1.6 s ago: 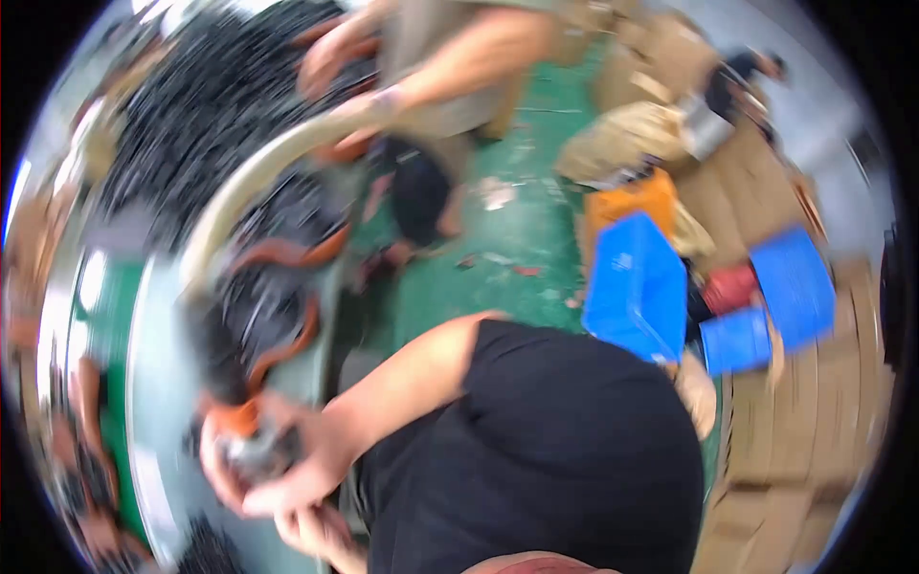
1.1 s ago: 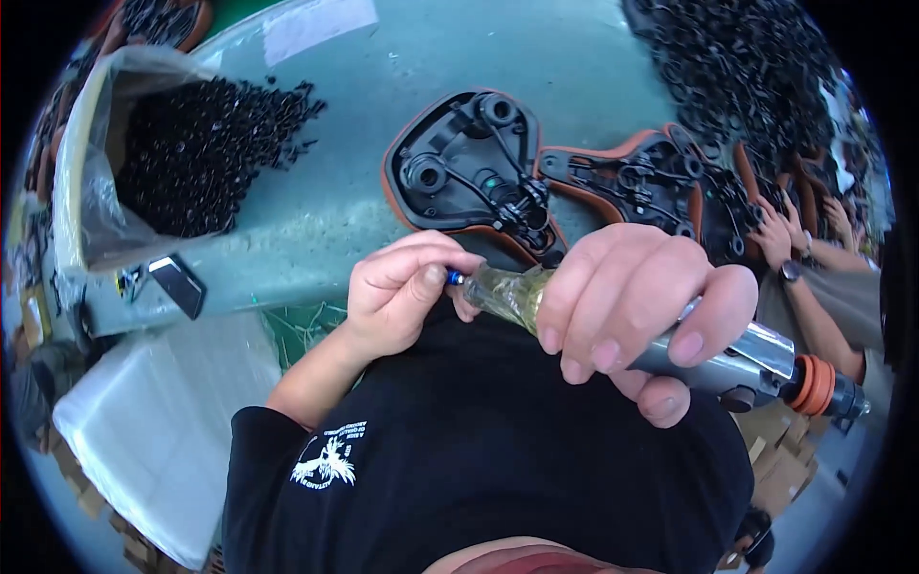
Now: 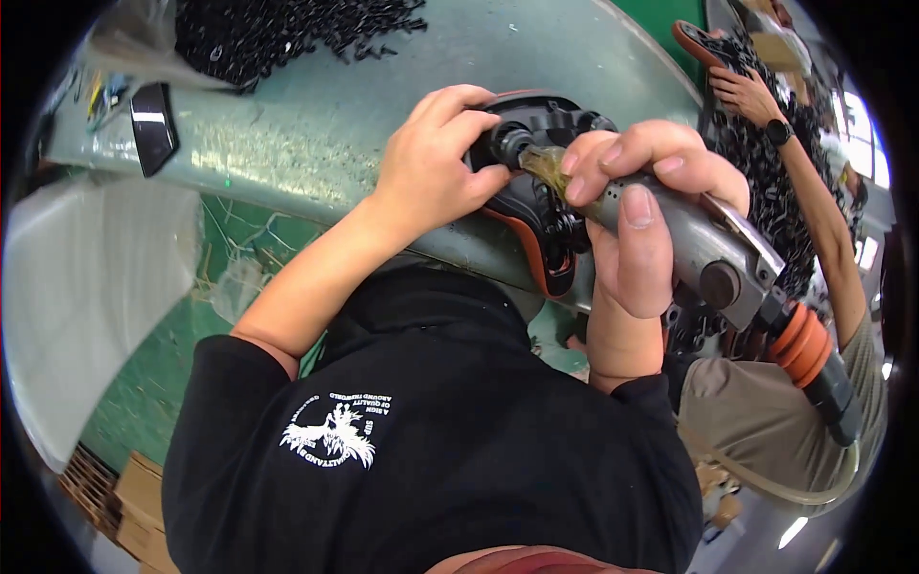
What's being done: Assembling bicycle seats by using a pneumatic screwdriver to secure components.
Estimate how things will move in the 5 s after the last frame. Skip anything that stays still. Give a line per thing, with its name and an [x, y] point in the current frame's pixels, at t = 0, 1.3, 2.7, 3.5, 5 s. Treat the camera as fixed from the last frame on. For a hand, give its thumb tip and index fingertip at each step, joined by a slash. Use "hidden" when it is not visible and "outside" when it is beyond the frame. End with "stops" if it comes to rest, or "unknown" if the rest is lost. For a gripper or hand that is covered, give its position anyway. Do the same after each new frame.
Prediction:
pneumatic screwdriver with hose: [682, 247] [606, 276] [755, 331] [768, 322] [693, 173]
brown and black bicycle seat: [534, 179] [528, 191] [593, 175] [593, 175] [571, 194]
left hand: [494, 162]/[491, 120] [513, 166]/[503, 126] [401, 75]/[391, 72] [558, 241]/[587, 222] [543, 168]/[555, 133]
right hand: [626, 196]/[680, 163] [554, 224]/[602, 186] [734, 333]/[779, 317] [767, 333]/[792, 306] [620, 129]/[657, 107]

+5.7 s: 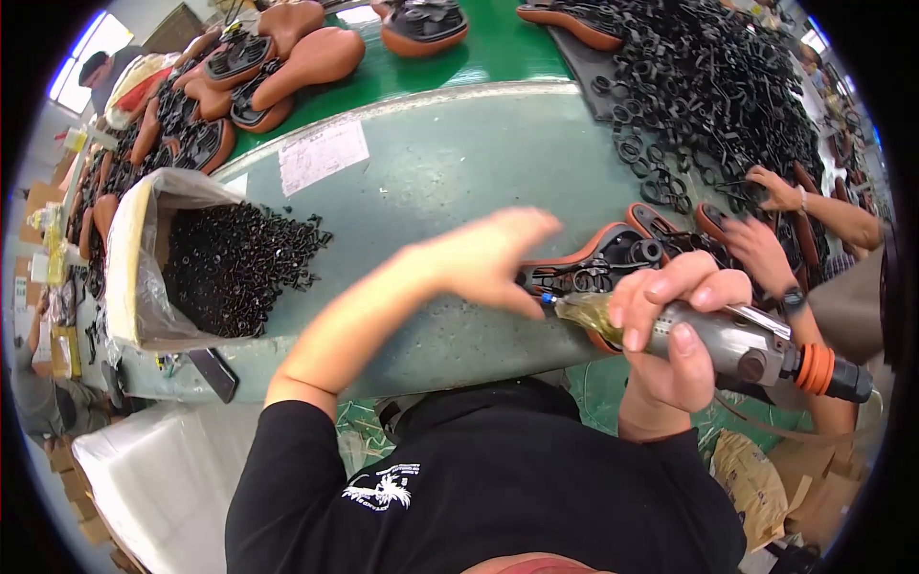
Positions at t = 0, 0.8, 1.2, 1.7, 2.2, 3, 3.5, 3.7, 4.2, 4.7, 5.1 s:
pneumatic screwdriver with hose: [711, 342] [628, 313] [625, 308] [614, 322] [573, 305] [464, 291] [458, 276] [533, 345] [641, 318] [679, 330] [693, 321]
brown and black bicycle seat: [606, 265] [485, 272] [485, 272] [485, 272] [482, 269] [509, 284] [504, 290] [496, 296] stops
left hand: [532, 296]/[558, 217] [324, 281]/[312, 283] [333, 254]/[329, 252] [454, 328]/[470, 315] [453, 277]/[425, 229] [469, 269]/[449, 238] [470, 283]/[443, 258] [420, 301]/[402, 283] [344, 230]/[339, 225] [502, 329]/[515, 313] [505, 280]/[494, 244]
right hand: [683, 339]/[709, 298] [638, 320]/[655, 261] [630, 326]/[641, 267] [614, 358]/[633, 290] [575, 342]/[577, 274] [448, 281]/[457, 244] [436, 283]/[415, 239] [534, 352]/[522, 302] [642, 338]/[665, 288] [666, 375]/[712, 317] [683, 360]/[729, 309]

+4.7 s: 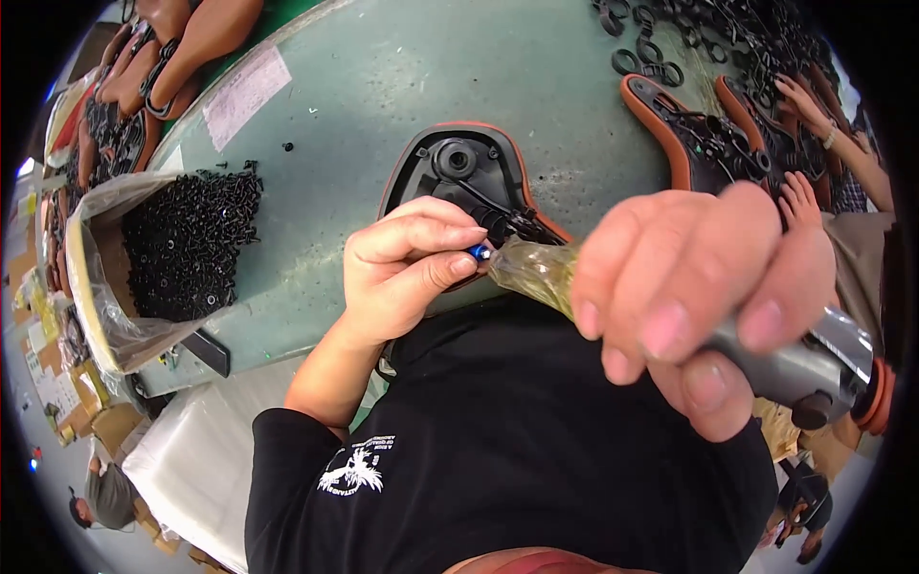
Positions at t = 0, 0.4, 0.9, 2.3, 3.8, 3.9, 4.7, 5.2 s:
pneumatic screwdriver with hose: [725, 330] [749, 299] [743, 251] [497, 157] [705, 195] [698, 192] [552, 237] [664, 270]
brown and black bicycle seat: [462, 187] [466, 209] [474, 209] [483, 226] outside outside hidden hidden
brown and black bicycle seat: [696, 141] [696, 141] [696, 141] [696, 141] [696, 141] [696, 141] [427, 206] [400, 241]
left hand: [458, 259]/[471, 237] [458, 188]/[433, 145] [463, 175]/[433, 131] [466, 173]/[458, 148] [222, 30]/[202, 31] [232, 53]/[214, 52] [258, 183]/[253, 175] [266, 186]/[253, 183]
right hand: [688, 397]/[797, 337] [720, 354]/[821, 309] [736, 266]/[813, 210] [471, 142]/[464, 68] [663, 174]/[677, 153] [653, 174]/[668, 153] [542, 285]/[528, 263] [613, 295]/[630, 225]

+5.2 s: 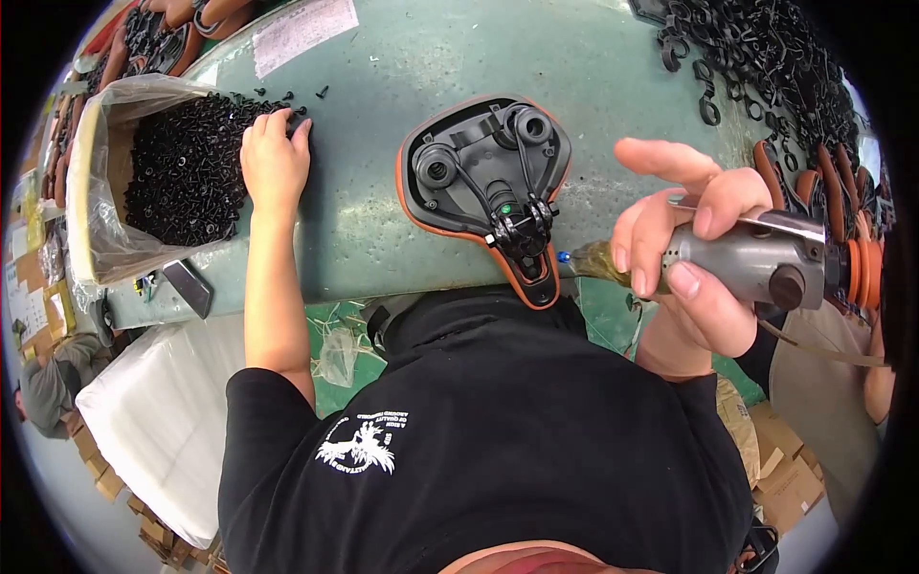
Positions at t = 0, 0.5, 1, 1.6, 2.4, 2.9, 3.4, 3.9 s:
pneumatic screwdriver with hose: [725, 263] [735, 296] [681, 315] [665, 260] [439, 264] [443, 187] [679, 271] [762, 327]
brown and black bicycle seat: [485, 184] [485, 184] [485, 184] [496, 191] [493, 204] [501, 201] [505, 194] [505, 194]
left hand: [302, 122]/[289, 115] [334, 95]/[327, 96] [461, 250]/[474, 230] [459, 184]/[426, 129] [464, 183]/[435, 145] [470, 182]/[438, 147] [305, 119]/[298, 110] [504, 246]/[524, 218]
right hand: [677, 279]/[704, 220] [706, 322]/[761, 270] [694, 428]/[773, 288] [655, 291]/[707, 208] [439, 244]/[412, 202] [391, 184]/[374, 137] [656, 269]/[707, 206] [751, 389]/[819, 347]

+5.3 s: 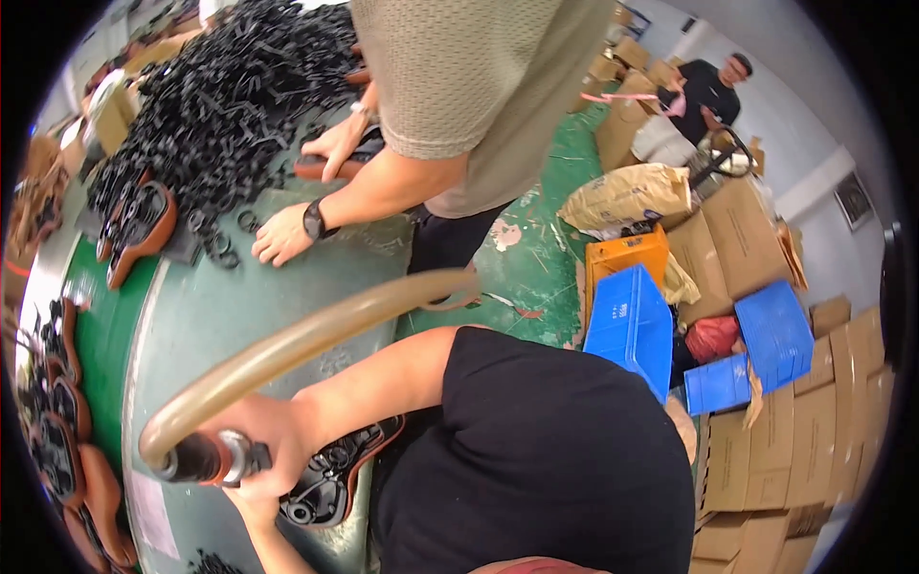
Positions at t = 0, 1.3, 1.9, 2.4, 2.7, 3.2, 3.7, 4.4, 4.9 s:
pneumatic screwdriver with hose: [230, 456] [282, 339] [290, 347] [287, 346] [306, 341] [341, 332] [330, 321] [250, 374] [302, 401]
brown and black bicycle seat: [327, 474] [298, 459] [294, 462] [284, 455] [296, 454] [238, 450] [94, 392] stops
brown and black bicycle seat: [345, 158] [345, 158] [345, 158] [345, 158] [345, 158] [345, 158] [345, 158] [263, 333] [284, 443]
left hand: [268, 458]/[227, 419] [269, 462]/[250, 441] [268, 463]/[250, 443] [265, 465]/[248, 442] [268, 462]/[249, 440] [193, 465]/[169, 444] [155, 448]/[142, 443] [229, 569]/[221, 573] [230, 569]/outside
right hand: [237, 492]/[212, 473] [276, 376]/[268, 363] [279, 380]/[268, 363] [278, 379]/[267, 361] [287, 371]/[279, 358] [310, 363]/[299, 339] [302, 356]/[292, 330] [273, 409]/[258, 396] [338, 424]/[311, 422]

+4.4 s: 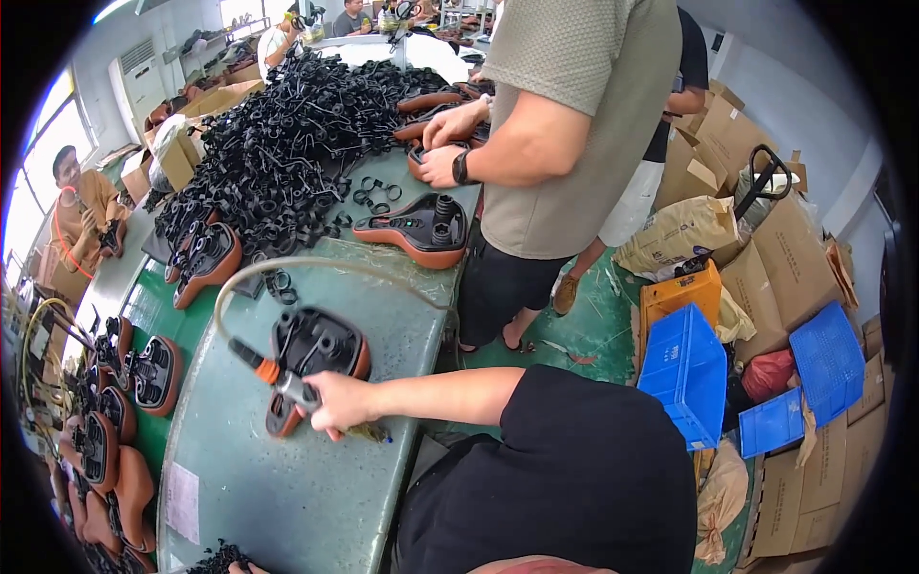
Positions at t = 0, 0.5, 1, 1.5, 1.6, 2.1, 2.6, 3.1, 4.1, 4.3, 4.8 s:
pneumatic screwdriver with hose: [302, 393] [344, 419] [354, 395] [351, 456] [346, 461] [320, 428] [282, 439] [289, 481] [331, 340] [336, 338] [354, 336]
brown and black bicycle seat: [316, 359] [322, 453] [318, 443] [318, 443] [318, 443] [322, 448] [333, 446] [346, 443] [341, 460] stops
left hand: [248, 562]/[238, 565] [249, 565]/[240, 569] [247, 555]/[239, 554] [339, 516]/[333, 502] [341, 508]/[334, 494] [298, 469]/[257, 446] [316, 463]/[283, 456] [326, 461]/[296, 455] outside outside outside
right hand: [318, 425]/[306, 412] [374, 443]/[350, 439] [350, 423]/[331, 412] [358, 496]/[323, 473] [357, 489]/[323, 464] [331, 443]/[296, 418] [291, 448]/[254, 432] [291, 492]/[270, 475] [321, 339]/[288, 329] [321, 348]/[296, 336] [337, 356]/[320, 345]

